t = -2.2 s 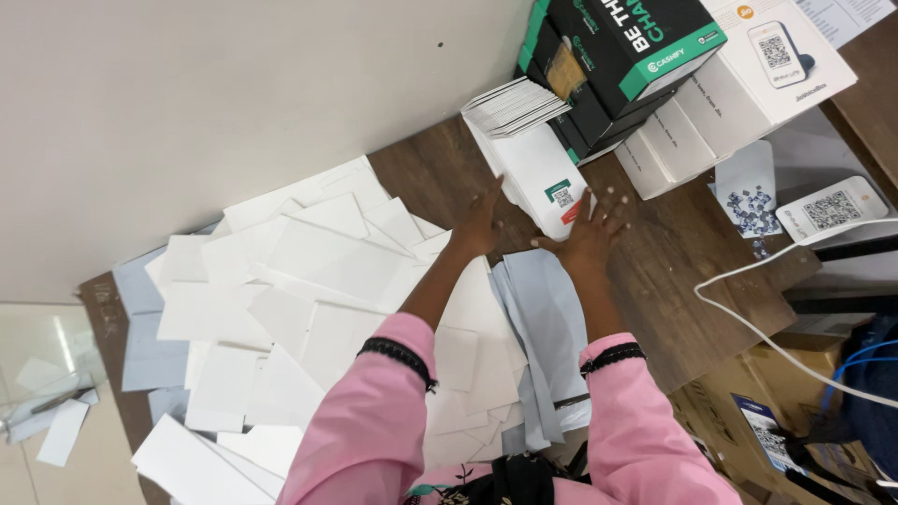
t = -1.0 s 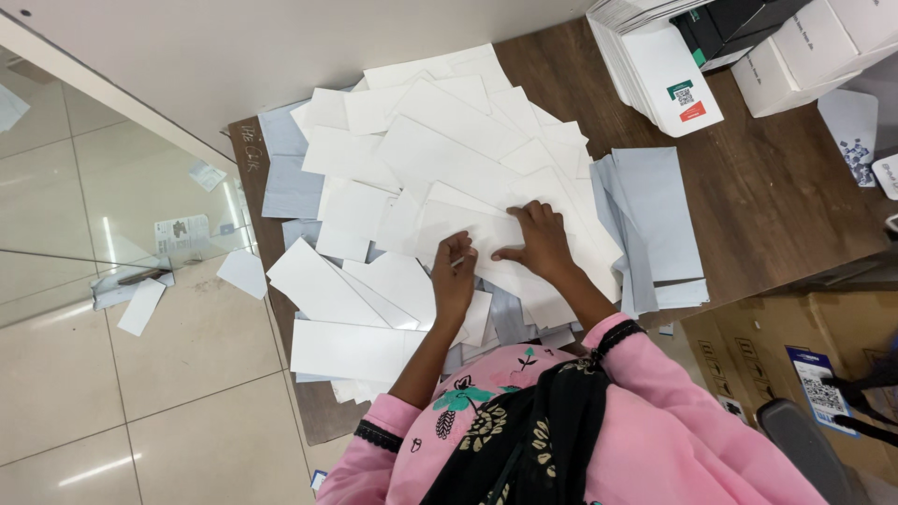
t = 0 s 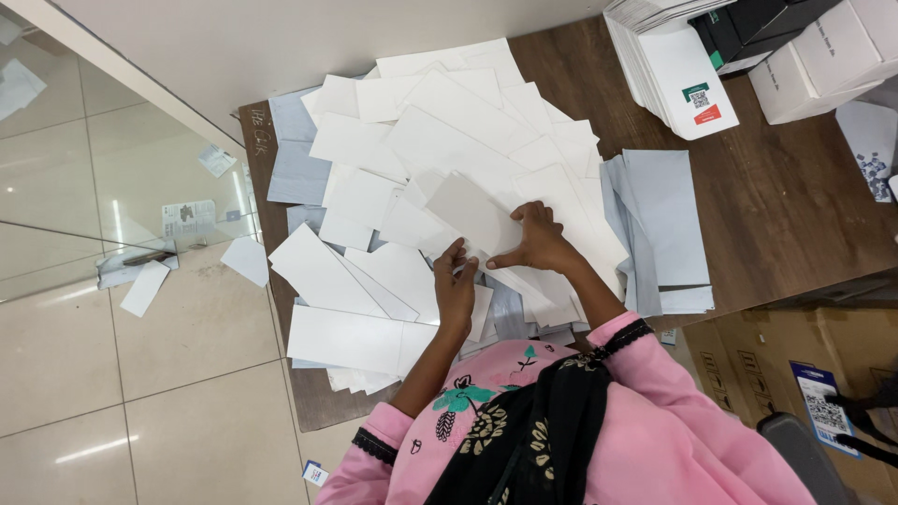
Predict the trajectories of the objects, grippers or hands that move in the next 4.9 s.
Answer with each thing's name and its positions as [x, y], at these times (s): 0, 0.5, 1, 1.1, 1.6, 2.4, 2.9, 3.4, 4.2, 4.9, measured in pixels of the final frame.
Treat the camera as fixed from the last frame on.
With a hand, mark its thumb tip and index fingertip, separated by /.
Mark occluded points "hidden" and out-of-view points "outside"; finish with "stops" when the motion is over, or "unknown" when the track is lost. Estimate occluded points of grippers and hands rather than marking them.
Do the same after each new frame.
bunch of white envelopes: [491, 234] [480, 227] [545, 204] [548, 226] [567, 226] [505, 180] [460, 159] [472, 119] [419, 20] [460, 125]
left hand: [474, 263]/[461, 244] [474, 250]/[445, 240] [549, 239]/[522, 215] [556, 242]/[528, 224] [551, 235]/[529, 215] [501, 206]/[483, 188] [458, 181]/[438, 181] [482, 139]/[459, 145] [424, 61]/[403, 38] [448, 178]/[436, 157]
right hand: [489, 272]/[520, 216] [481, 263]/[512, 209] [551, 217]/[576, 202] [553, 227]/[584, 207] [566, 215]/[580, 208] [511, 172]/[525, 159] [462, 173]/[488, 142] [474, 139]/[503, 107] [457, 31]/[456, 20] [467, 192]/[474, 161]

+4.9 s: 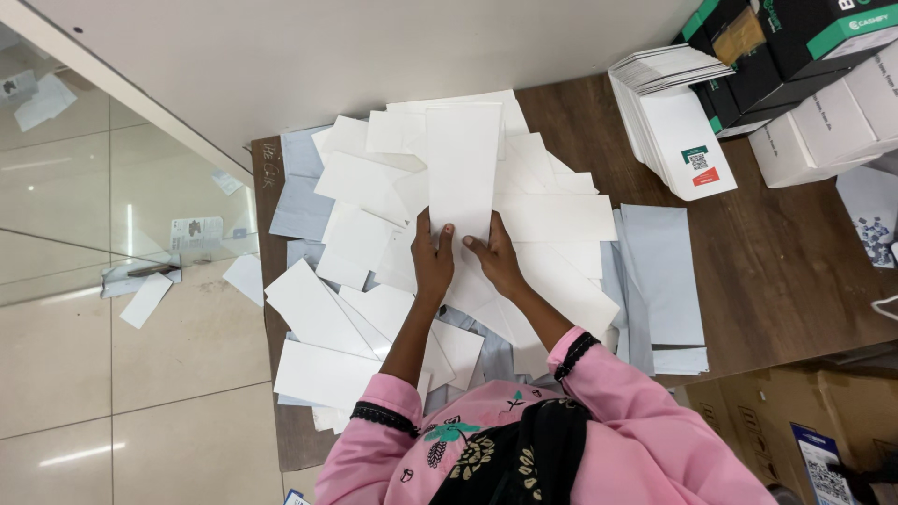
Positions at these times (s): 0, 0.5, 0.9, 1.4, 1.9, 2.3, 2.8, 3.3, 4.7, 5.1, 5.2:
bunch of white envelopes: [462, 175] [561, 154] [589, 127] [588, 126] [600, 139] stops
bunch of white envelopes: hidden hidden hidden hidden hidden [508, 299] [485, 285] [455, 193] [462, 167] [471, 177] [469, 186]
left hand: [447, 225]/[436, 205] [552, 177]/[549, 162] [575, 175]/[565, 138] [572, 193]/[569, 149] [541, 218]/[545, 197] [487, 262]/[496, 239] [467, 305]/[419, 279] [458, 221]/[430, 198] [481, 185]/[461, 182] [466, 193]/[463, 190] [458, 206]/[444, 201]
right hand: [466, 238]/[474, 208] [583, 182]/[597, 158] [592, 198]/[593, 159] [602, 195]/[589, 162] [522, 249]/[546, 213] [505, 293]/[537, 251] [489, 299]/[505, 285] [462, 224]/[493, 200] [480, 186]/[497, 156] [480, 186]/[506, 172] [476, 207]/[502, 203]

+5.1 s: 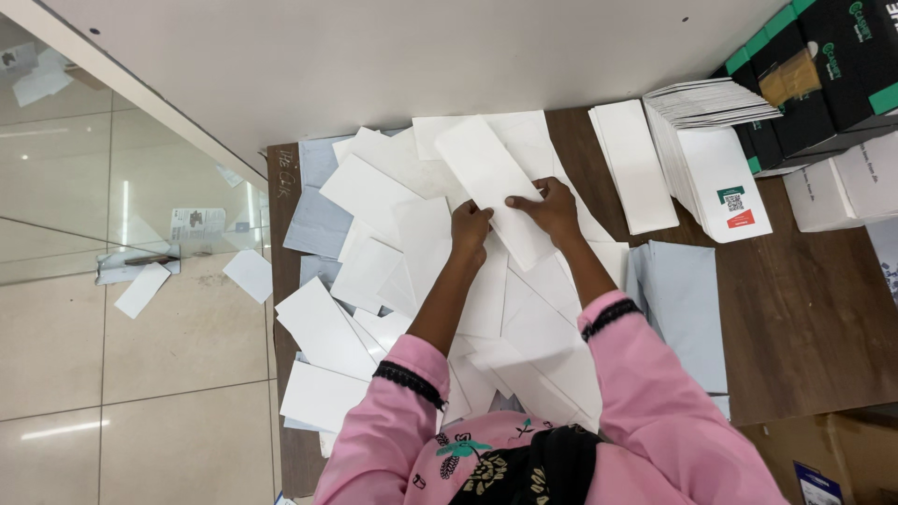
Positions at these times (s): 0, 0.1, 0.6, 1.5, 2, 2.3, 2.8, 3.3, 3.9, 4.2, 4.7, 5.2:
bunch of white envelopes: [497, 192] [495, 203] [478, 252] [438, 245] [436, 241] [431, 165] [459, 237] [518, 187] [625, 142] [626, 145] [622, 149] [630, 162]
left hand: [491, 208]/[486, 204] [483, 223]/[467, 215] [467, 260]/[444, 242] [433, 269]/[409, 254] [415, 243]/[396, 227] [401, 206]/[383, 180] [451, 265]/[435, 241] [514, 236]/[491, 208] [620, 206]/[599, 166] [629, 227]/[606, 177] [609, 226]/[604, 182] [547, 290]/[547, 265]
right hand: [507, 203]/[533, 189] [502, 226]/[528, 222] [476, 275]/[504, 251] [448, 260]/[465, 240] [446, 253]/[454, 237] [444, 206]/[449, 179] [470, 260]/[472, 232] [540, 248]/[551, 220] [626, 231]/[640, 187] [632, 224]/[640, 191] [645, 223]/[646, 196] [564, 314]/[616, 282]

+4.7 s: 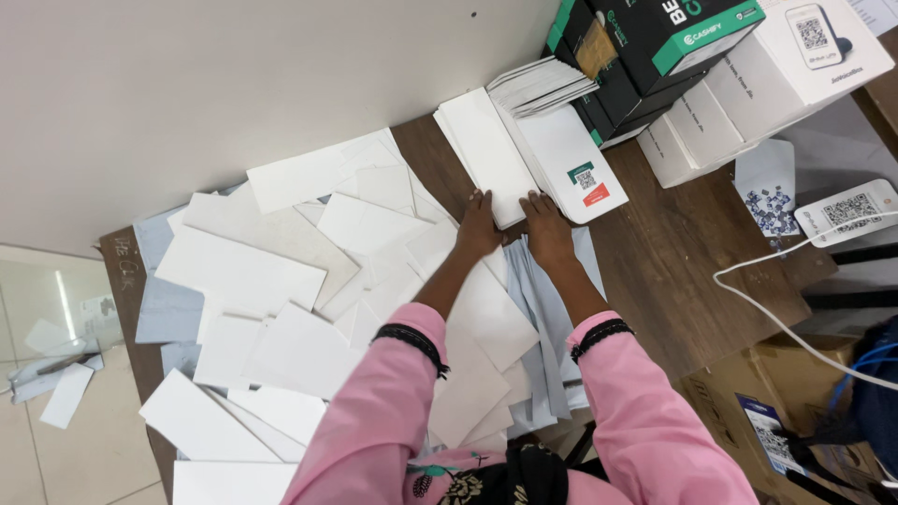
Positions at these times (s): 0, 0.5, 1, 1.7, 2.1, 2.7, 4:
bunch of white envelopes: hidden [467, 337] [467, 337] [448, 321] [444, 277] [442, 299] [376, 330]
white envelope: hidden hidden [453, 266] [404, 233] stops
left hand: [501, 232]/[485, 190] [439, 320]/[432, 295] [425, 350]/[410, 322] [421, 363]/[409, 347] [452, 346]/[436, 335] [443, 363]/[416, 345] [373, 394]/[346, 378]
right hand: [530, 223]/[522, 197] [469, 335]/[513, 290] [484, 301]/[493, 288] [430, 362]/[461, 342] [444, 320]/[471, 287] [421, 343]/[456, 343] [374, 364]/[389, 330]

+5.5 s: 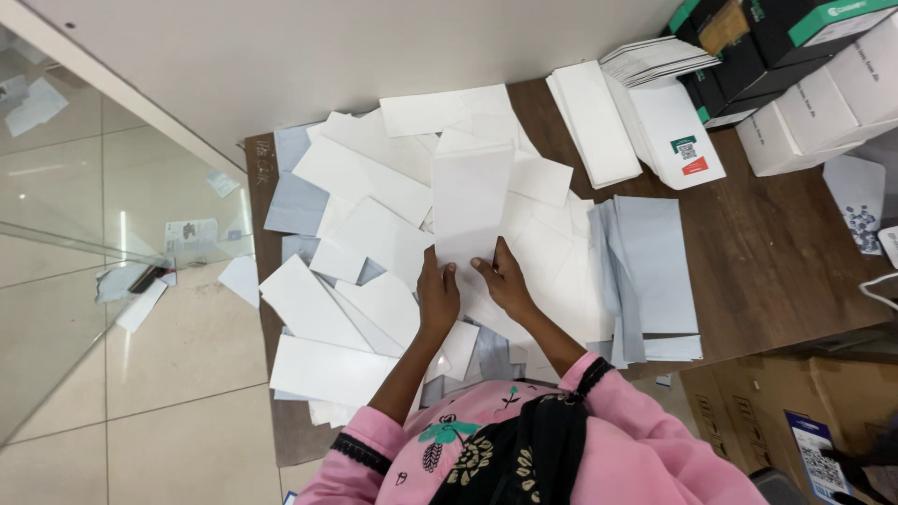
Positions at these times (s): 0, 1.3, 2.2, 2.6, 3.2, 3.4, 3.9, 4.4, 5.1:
bunch of white envelopes: [469, 203] [592, 118] [591, 117] [592, 115] [598, 115] [590, 111] [594, 108] [603, 122] [603, 122]
white envelope: [522, 173] [522, 173] [522, 173] [522, 173] [522, 173] [522, 173] [522, 173] [504, 159] hidden
left hand: [448, 262]/[443, 242] [605, 199]/[573, 137] [606, 191]/[584, 149] [614, 185]/[585, 146] [611, 184]/[583, 148] [611, 179]/[579, 147] [609, 181]/[584, 143] [515, 199]/[498, 180] [438, 212]/[417, 199]
right hand: [473, 260]/[477, 243] [621, 188]/[619, 156] [630, 183]/[621, 163] [627, 189]/[623, 172] [620, 186]/[631, 169] [617, 180]/[628, 163] [612, 182]/[622, 156] [510, 192]/[531, 144] [449, 190]/[471, 184]

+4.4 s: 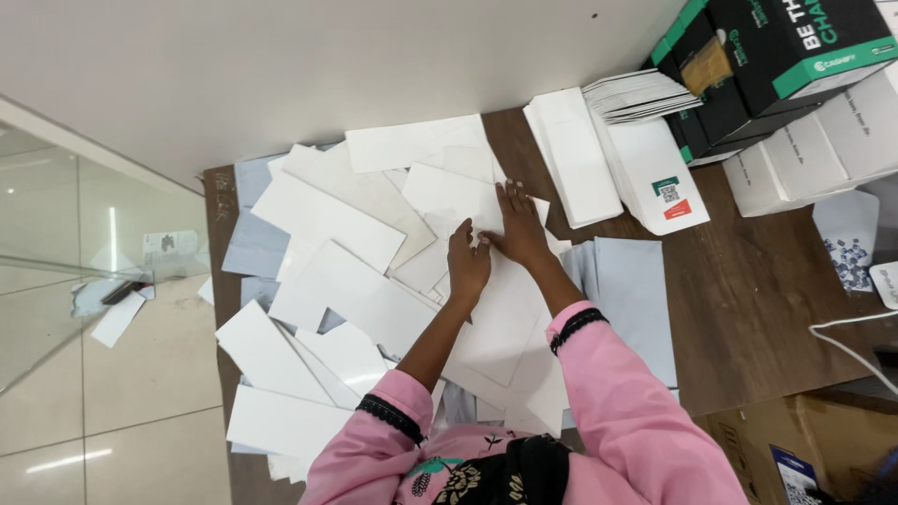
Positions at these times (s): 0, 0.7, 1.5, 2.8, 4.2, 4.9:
bunch of white envelopes: hidden [394, 241] [326, 234] [487, 238] [554, 167] [569, 152]
left hand: [485, 242]/[468, 221] [399, 266]/[379, 249] [347, 253]/[311, 248] [471, 265]/[453, 239] [543, 204]/[530, 176] [564, 199]/[546, 162]
right hand: [481, 233]/[502, 183] [411, 240]/[437, 231] [360, 245]/[373, 214] [483, 255]/[521, 239] [574, 205]/[593, 182] [590, 222]/[582, 186]

